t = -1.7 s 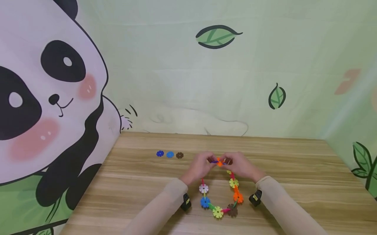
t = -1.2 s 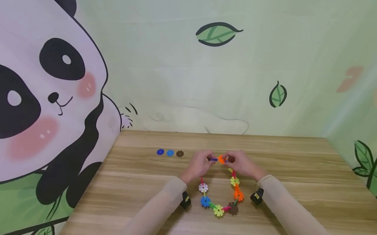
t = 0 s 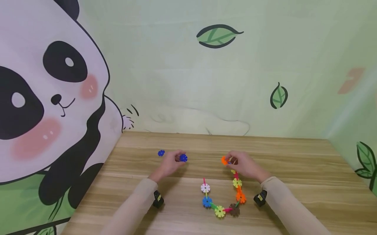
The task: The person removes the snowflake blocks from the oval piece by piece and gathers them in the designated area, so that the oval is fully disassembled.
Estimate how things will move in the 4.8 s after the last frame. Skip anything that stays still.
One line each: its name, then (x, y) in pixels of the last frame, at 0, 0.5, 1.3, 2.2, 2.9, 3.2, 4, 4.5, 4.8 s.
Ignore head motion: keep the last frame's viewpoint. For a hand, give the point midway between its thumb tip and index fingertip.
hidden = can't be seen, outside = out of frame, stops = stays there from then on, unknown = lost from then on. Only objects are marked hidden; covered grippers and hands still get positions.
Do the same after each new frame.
dark blue snowflake block: (183, 158) (169, 161) (160, 162) stops
orange snowflake block: (224, 161) (225, 161) hidden (224, 161) (223, 161) (222, 161) (219, 163) (218, 160) (216, 162)
left hand: (184, 155) (172, 158) (162, 158) (161, 157) (186, 153) (202, 155) (213, 158) (211, 157) (210, 157)

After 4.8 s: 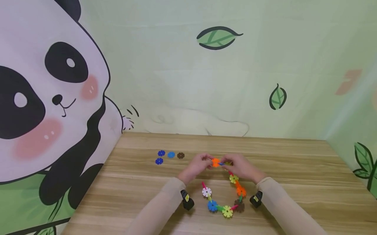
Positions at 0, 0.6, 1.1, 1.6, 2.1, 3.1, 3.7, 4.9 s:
multicolored snowflake block chain: (239, 206) (241, 203) (246, 198) (246, 199) (247, 199) stops
orange snowflake block: (216, 163) (215, 162) (215, 163) (215, 164) (214, 164) (189, 160) (175, 162) (171, 162)
left hand: (210, 158) (211, 159) (212, 160) (212, 160) (210, 160) (188, 157) (176, 159) (172, 159)

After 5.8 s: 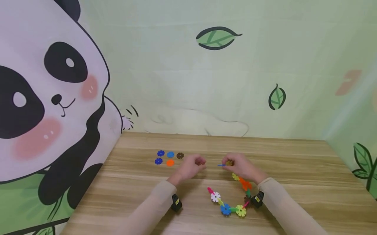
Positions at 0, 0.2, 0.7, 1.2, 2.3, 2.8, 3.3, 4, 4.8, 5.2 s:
light blue snowflake block: (221, 165) (221, 166) (219, 166) (217, 166) (215, 165) (213, 164) (204, 159) (193, 160) (183, 167) (182, 165)
yellow snowflake block: (229, 163) (228, 163) (226, 164) (223, 166) stops
left hand: (202, 161) (209, 161) (214, 163) (212, 163) (213, 163) (212, 163) (204, 155) (193, 157) (184, 164) (183, 161)

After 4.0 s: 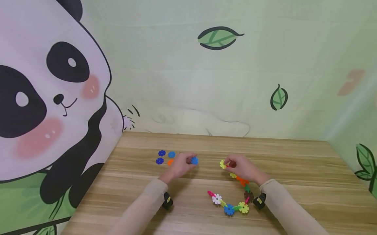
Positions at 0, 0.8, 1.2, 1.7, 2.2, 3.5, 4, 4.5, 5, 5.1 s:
multicolored snowflake block chain: (249, 196) (249, 197) (249, 197) (249, 197) (248, 197) (247, 195) (247, 195) (247, 190) (247, 187) (248, 187)
light blue snowflake block: (194, 161) (184, 167) (184, 165) (182, 163) stops
yellow snowflake block: (223, 164) (223, 164) (223, 165) (223, 165) (223, 165) (219, 166) (219, 167) (216, 167) stops
pink snowflake block: (228, 165) (229, 166) (228, 165) (228, 166) (228, 166) (225, 166) (224, 167) (222, 168) stops
left hand: (194, 157) (185, 164) (184, 161) (183, 159) (181, 159) (211, 161) stops

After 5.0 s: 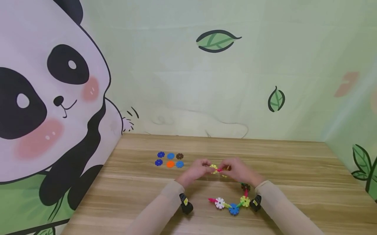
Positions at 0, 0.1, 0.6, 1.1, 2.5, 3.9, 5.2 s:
yellow snowflake block: (214, 169) (213, 169) (212, 168) (212, 169) (194, 160) (191, 158) (193, 157)
left hand: (211, 164) (211, 165) (210, 164) (209, 164) (193, 158) (190, 156) (207, 164)

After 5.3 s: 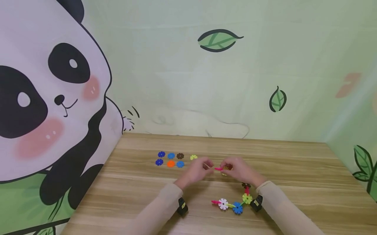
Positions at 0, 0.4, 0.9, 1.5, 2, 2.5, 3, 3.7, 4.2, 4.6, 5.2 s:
pink snowflake block: (219, 169) (217, 169) (216, 169) (213, 169) (212, 169) (212, 168) (210, 166) (195, 168) stops
left hand: (210, 165) (212, 167) (211, 166) (209, 166) (211, 167) (210, 166) (209, 164) (195, 164) stops

